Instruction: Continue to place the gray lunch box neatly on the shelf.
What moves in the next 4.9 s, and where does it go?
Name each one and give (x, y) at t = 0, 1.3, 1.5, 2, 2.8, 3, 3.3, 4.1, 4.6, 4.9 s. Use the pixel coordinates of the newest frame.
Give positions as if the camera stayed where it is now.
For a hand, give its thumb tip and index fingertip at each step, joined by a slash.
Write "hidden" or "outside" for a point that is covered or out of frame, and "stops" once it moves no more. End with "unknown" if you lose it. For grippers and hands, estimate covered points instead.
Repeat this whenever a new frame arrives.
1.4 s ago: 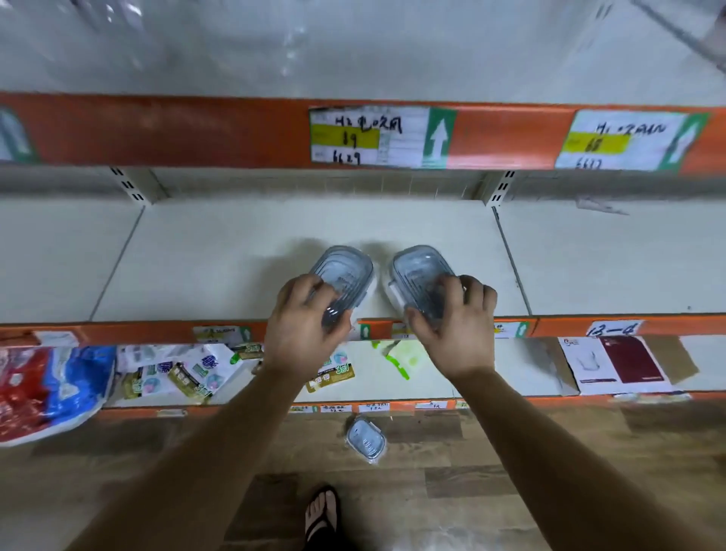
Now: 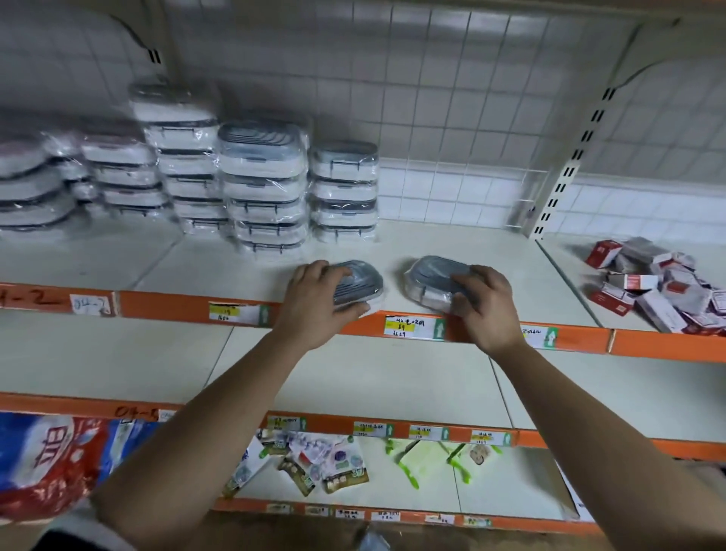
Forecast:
gray lunch box in plastic wrap: (353, 286) (354, 134) (356, 134) (347, 137) stops
gray lunch box in plastic wrap: (438, 284) (422, 271) (421, 271) (408, 268) (338, 244) stops
left hand: (361, 303)/(346, 273) (348, 134)/(342, 121) (344, 135)/(340, 122) (326, 266)/(322, 268) (325, 274)/(316, 278) (326, 273)/(320, 277) (325, 292)/(324, 284) outside/(353, 525) outside/(351, 536) outside/(335, 539)
right hand: (462, 300)/(454, 283) (423, 276)/(437, 272) (424, 277)/(438, 272) (410, 276)/(420, 268) (337, 252)/(345, 242) (345, 249)/(351, 240) (366, 264)/(370, 254) (430, 523)/(433, 497) outside/(399, 538) outside/(386, 547)

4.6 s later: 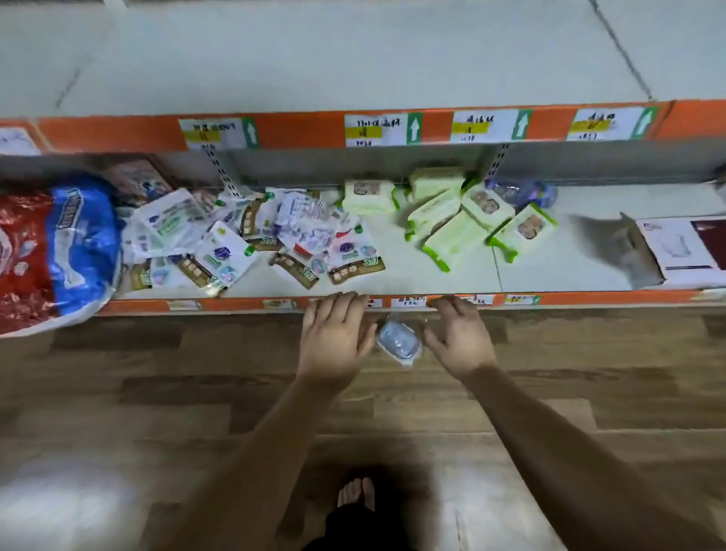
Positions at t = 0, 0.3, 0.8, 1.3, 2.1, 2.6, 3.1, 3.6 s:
left hand: (370, 324)/(360, 304) (352, 338)/(346, 323) (347, 351)/(343, 336) (358, 344)/(352, 327) unknown
right hand: (427, 328)/(430, 305) (404, 342)/(410, 330) (392, 351)/(404, 328) (406, 354)/(423, 327) unknown

